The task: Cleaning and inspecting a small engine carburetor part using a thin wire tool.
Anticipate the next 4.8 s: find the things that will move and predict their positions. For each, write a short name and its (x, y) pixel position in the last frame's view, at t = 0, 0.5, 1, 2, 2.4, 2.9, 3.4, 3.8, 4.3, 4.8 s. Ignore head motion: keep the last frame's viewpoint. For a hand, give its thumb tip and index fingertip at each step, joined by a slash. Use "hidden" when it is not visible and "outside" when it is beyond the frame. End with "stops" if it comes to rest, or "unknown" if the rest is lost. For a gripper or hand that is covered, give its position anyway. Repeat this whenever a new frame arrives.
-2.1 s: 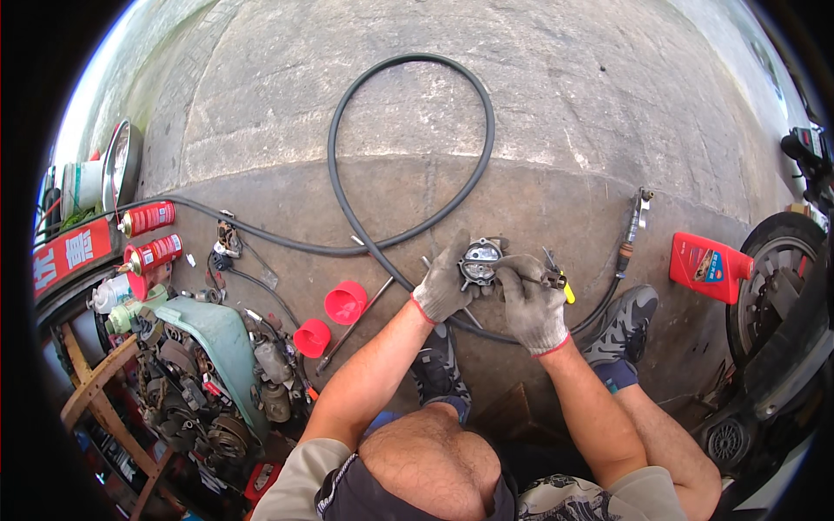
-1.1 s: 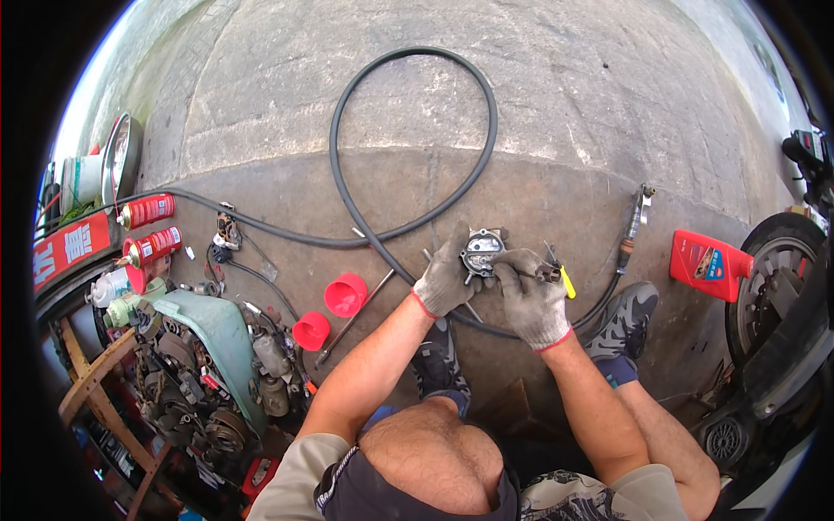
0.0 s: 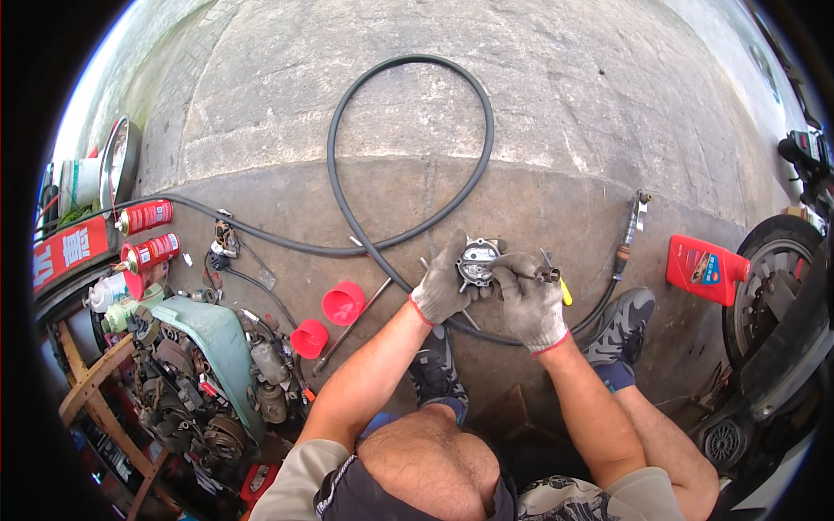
thin wire tool with socket end: (528, 275) (531, 271) (534, 272) (534, 271) (522, 268) (511, 273) (502, 274) (502, 263) (501, 271) (502, 270)
right hand: (496, 274)/(496, 271) (503, 270)/(500, 266) (507, 267)/(502, 263) (507, 266)/(504, 262) (489, 268)/(486, 262) (476, 271)/(473, 262) (477, 270)/(471, 263) (480, 269)/(469, 265) (477, 279)/(467, 267) (477, 272)/(468, 266)

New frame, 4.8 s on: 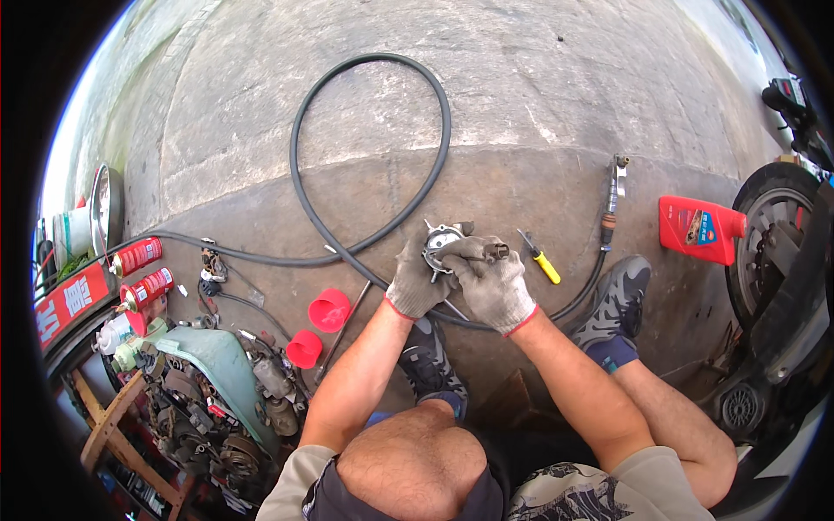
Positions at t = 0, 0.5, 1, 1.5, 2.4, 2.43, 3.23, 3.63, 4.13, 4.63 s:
round metal carburetor part: (442, 245) (452, 250) (457, 249) (462, 249) (458, 251) (461, 251) (464, 254) (464, 261) (466, 264) (464, 256)
thin wire tool with socket end: (478, 257) (516, 245) (521, 261) (520, 256) (520, 254) (521, 254) (527, 259) (528, 262) (534, 273) (539, 273)
left hand: (420, 220)/(467, 229) (422, 219)/(471, 225) (424, 226)/(468, 226) (429, 227)/(470, 229) (427, 226)/(471, 229) (427, 226)/(472, 229) (430, 227)/(480, 232) (433, 229)/(486, 240) (433, 230)/(487, 239) (429, 229)/(479, 231)
right hand: (452, 262)/(443, 257) (475, 266)/(470, 254) (495, 257)/(489, 255) (495, 251)/(490, 248) (496, 265)/(486, 254) (496, 265)/(486, 255) (498, 257)/(492, 257) (496, 260)/(493, 259) (506, 264)/(496, 264) (503, 268)/(500, 266)

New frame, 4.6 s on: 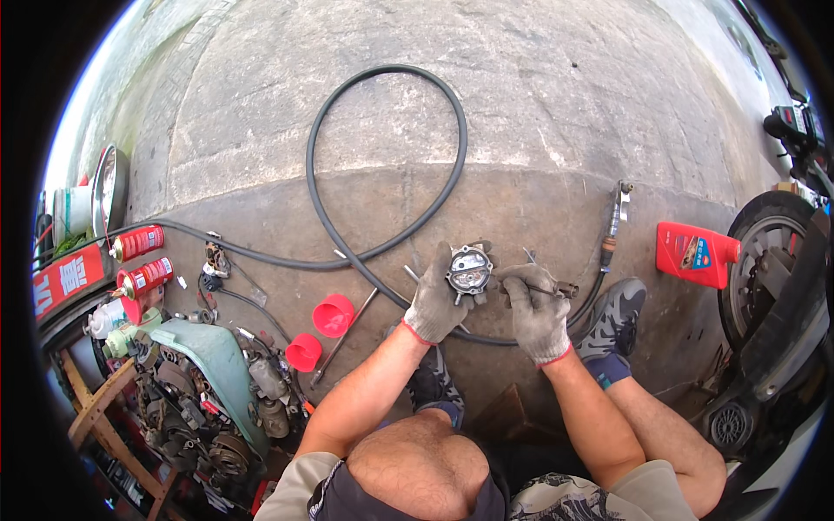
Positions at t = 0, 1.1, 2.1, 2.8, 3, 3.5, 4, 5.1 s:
round metal carburetor part: (469, 271) (475, 276) (475, 275) (473, 272) (471, 268) (471, 267) (457, 244) (428, 187)
thin wire tool with socket end: (541, 290) (533, 252) (539, 259) (560, 255) (546, 249) (524, 267) (571, 238) (553, 229)
left hand: (438, 242)/(485, 247) (446, 250)/(491, 260) (445, 251)/(489, 257) (442, 245)/(489, 252) (439, 240)/(486, 247) (443, 240)/(486, 247) (429, 221)/(467, 218) (414, 170)/(426, 160)
right hand: (507, 284)/(504, 281) (507, 262)/(500, 264) (513, 256)/(504, 263) (529, 250)/(518, 256) (523, 262)/(517, 254) (494, 287)/(487, 265) (565, 256)/(569, 239) (621, 233)/(582, 198)

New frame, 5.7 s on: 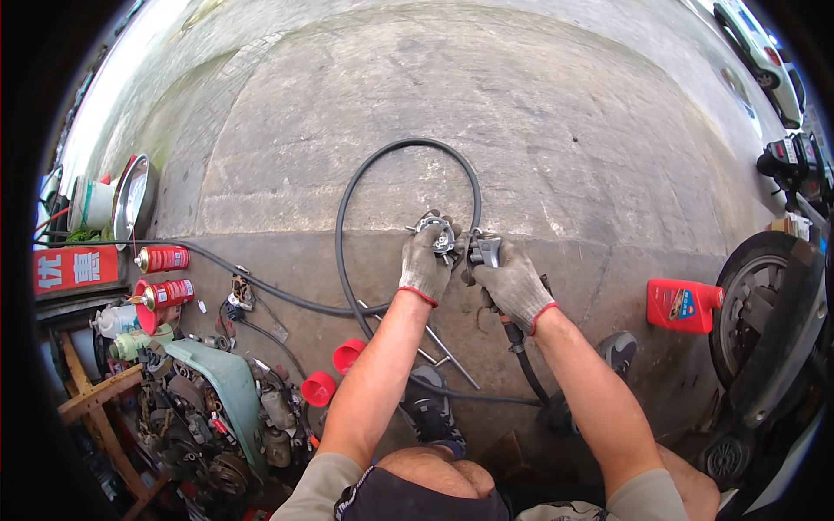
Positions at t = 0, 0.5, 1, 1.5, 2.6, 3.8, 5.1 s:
round metal carburetor part: (439, 236) (437, 236) (438, 236) (439, 255) (467, 296) (477, 312) (479, 316)
thin wire tool with socket end: (545, 280) (545, 280) (545, 280) (545, 280) (566, 283) (532, 311) (543, 311)
air blow gun with black hose: (485, 254) (477, 249) (480, 243) (562, 257) (601, 288) stops
left hand: (436, 225)/(436, 213) (435, 224)/(435, 214) (434, 227)/(436, 214) (434, 242)/(441, 227) (437, 275)/(471, 273) (455, 291)/(481, 290) (453, 291)/(486, 292)
right hand: (481, 270)/(479, 258) (476, 265)/(480, 254) (475, 260)/(479, 247) (563, 263)/(567, 253) (563, 302)/(568, 295) (497, 315)/(494, 311) (502, 315)/(497, 313)

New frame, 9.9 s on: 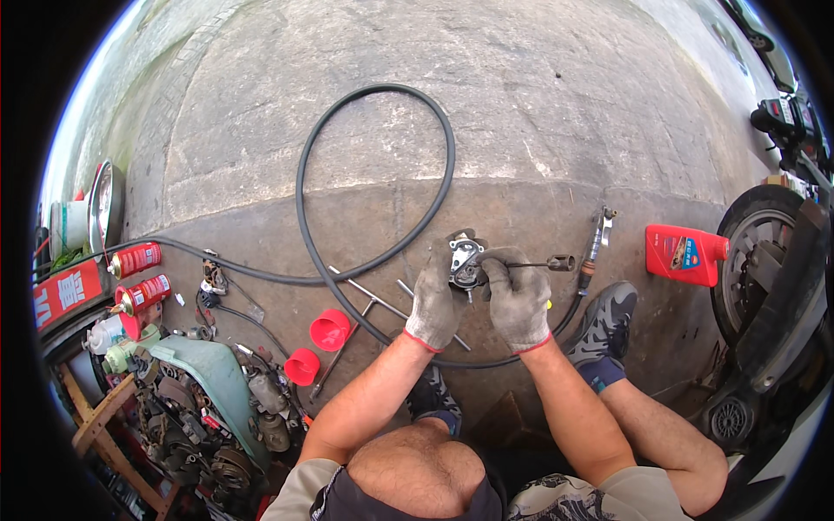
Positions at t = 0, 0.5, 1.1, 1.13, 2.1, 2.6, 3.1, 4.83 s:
round metal carburetor part: (467, 263) (452, 254) (426, 222) (428, 220) (405, 191) (406, 194) (417, 196) (425, 242)
thin wire tool with socket end: (529, 264) (538, 246) (481, 301) stops
air blow gun with black hose: (601, 236) (601, 236) (601, 236) (601, 236) (523, 197) (451, 202) (451, 200) (599, 234)
left hand: (433, 240)/(470, 233) (421, 230)/(462, 226) (394, 204)/(431, 193) (395, 202)/(432, 191) (370, 177)/(398, 168) (370, 179)/(398, 170) (383, 181)/(409, 171) (392, 223)/(430, 213)
right hand: (491, 261)/(485, 257) (506, 246)/(494, 255) (603, 255)/(604, 250) (611, 254)/(614, 249) (515, 202)/(501, 186) (441, 217)/(452, 219) (440, 213)/(459, 204) (530, 287)/(537, 278)

